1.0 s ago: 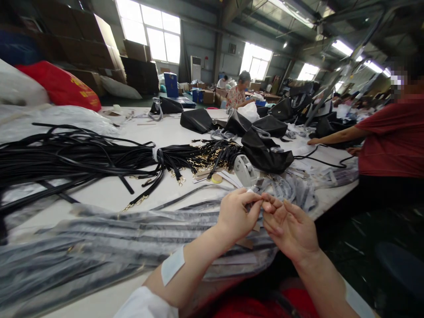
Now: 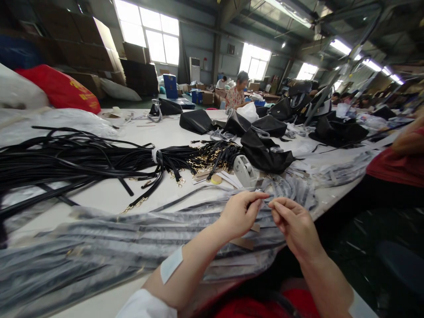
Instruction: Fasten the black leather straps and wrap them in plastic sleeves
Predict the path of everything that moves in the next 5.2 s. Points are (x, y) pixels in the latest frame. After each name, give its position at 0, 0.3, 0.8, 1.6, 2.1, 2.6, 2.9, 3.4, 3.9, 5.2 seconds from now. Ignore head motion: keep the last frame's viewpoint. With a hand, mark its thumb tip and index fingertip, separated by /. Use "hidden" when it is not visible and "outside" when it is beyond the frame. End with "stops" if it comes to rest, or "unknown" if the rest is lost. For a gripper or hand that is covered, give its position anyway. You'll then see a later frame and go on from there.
black strap in plastic sleeve: (254, 207) (257, 210) (256, 207) (256, 211) (269, 208) (255, 206) (265, 208) (280, 217) (260, 207) hidden
left hand: (259, 202)/(269, 197) (257, 203)/(263, 192) (262, 202)/(262, 191) (260, 198)/(265, 196) (277, 214)/(275, 200) (261, 191)/(261, 194) (268, 205)/(273, 206) (287, 224)/(289, 213) (261, 190)/(259, 210) unknown
right hand: (273, 202)/(269, 206) (266, 208)/(262, 213) (261, 203)/(266, 220) (255, 211)/(255, 219) (260, 211)/(269, 223) (268, 210)/(259, 214) (261, 210)/(261, 222) (266, 213)/(275, 226) (279, 210)/(280, 203) (287, 231)/(292, 244)

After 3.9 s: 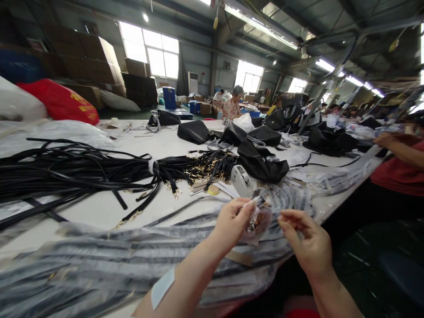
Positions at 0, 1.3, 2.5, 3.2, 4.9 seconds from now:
black strap in plastic sleeve: hidden (270, 263) (333, 267) (311, 263) (314, 247)
right hand: (276, 223)/(277, 215) (286, 244)/(292, 258) (405, 296)/(384, 306) (348, 295)/(329, 306) (328, 244)/(322, 249)

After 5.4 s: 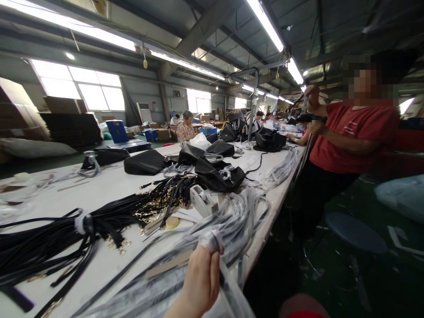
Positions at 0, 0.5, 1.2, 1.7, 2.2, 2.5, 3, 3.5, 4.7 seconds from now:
black strap in plastic sleeve: (217, 252) (230, 267) (251, 272) (211, 238) (231, 253) (241, 256) (238, 257) (235, 257) (245, 278)
left hand: (219, 257)/(222, 257) (218, 239)/(234, 266) (242, 265)/(238, 299) (190, 224)/(205, 245) (237, 273)/(227, 263) (242, 267)/(230, 284) (227, 243)/(235, 277) (224, 239)/(238, 248) (242, 292)/(230, 299)

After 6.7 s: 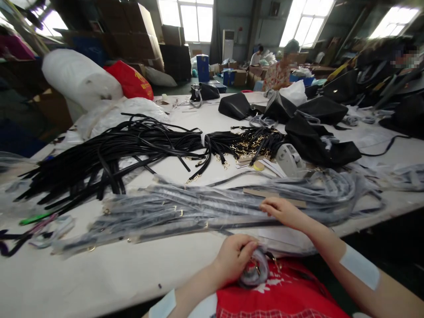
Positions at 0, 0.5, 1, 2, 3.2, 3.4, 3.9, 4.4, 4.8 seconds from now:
black strap in plastic sleeve: (254, 267) (272, 251) (277, 247) (280, 253) (287, 258) (288, 257) (287, 252) (285, 256) (285, 237)
white paper band strip: hidden (256, 187) (289, 245) (287, 246) (288, 242) (290, 236) (285, 232) (283, 239) (287, 230)
left hand: (256, 242)/(262, 251) (274, 227)/(274, 240) (274, 221)/(277, 229) (275, 230)/(276, 238) (287, 236)/(289, 249) (292, 238)/(294, 247) (284, 232)/(283, 239) (295, 245)/(289, 243) (301, 226)/(287, 224)
right hand: (262, 206)/(260, 212) (264, 191)/(262, 194) (299, 244)/(312, 249) (297, 254)/(306, 262) (285, 229)/(288, 233) (281, 220)/(285, 238) (290, 228)/(287, 239) (293, 240)/(280, 238) (318, 181)/(308, 179)

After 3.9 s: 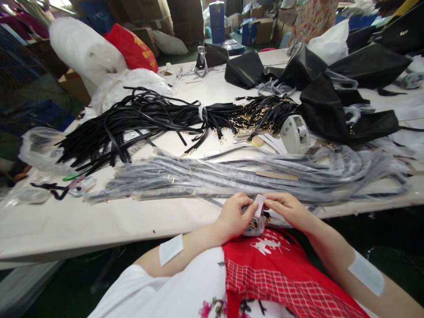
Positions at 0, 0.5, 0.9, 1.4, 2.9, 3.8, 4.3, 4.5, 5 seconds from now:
black strap in plastic sleeve: (254, 222) (252, 224) (253, 209) (256, 211) (260, 178) (271, 183) (257, 187) (259, 199) (398, 79)
white paper band strip: (258, 205) (255, 210) (258, 203) (258, 206) (263, 174) (270, 182) (253, 176) (257, 185) hidden
left hand: (257, 205)/(256, 211) (262, 217)/(261, 215) (269, 200)/(263, 198) (266, 201)/(261, 200) (266, 171)/(264, 165) (274, 182)/(277, 170) (254, 166)/(260, 170) (258, 171)/(260, 176) (249, 176)/(250, 176)
right hand: (262, 201)/(259, 211) (265, 212)/(253, 209) (310, 158)/(300, 156) (315, 137)/(314, 140) (270, 181)/(274, 188) (262, 175)/(265, 184) (280, 176)/(280, 175) (264, 191)/(261, 184) (337, 124)/(333, 130)

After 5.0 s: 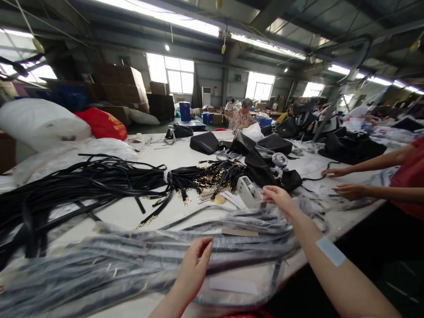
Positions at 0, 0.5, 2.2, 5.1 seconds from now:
bare black strap with gold clasp: hidden hidden (174, 201) (227, 241)
left hand: (212, 242)/(214, 240) (179, 303)/(175, 247) (176, 211)/(179, 216) (212, 183)/(208, 182)
right hand: (264, 185)/(265, 188) (264, 294)/(246, 256) (240, 251)/(237, 241) (192, 269)/(193, 270)

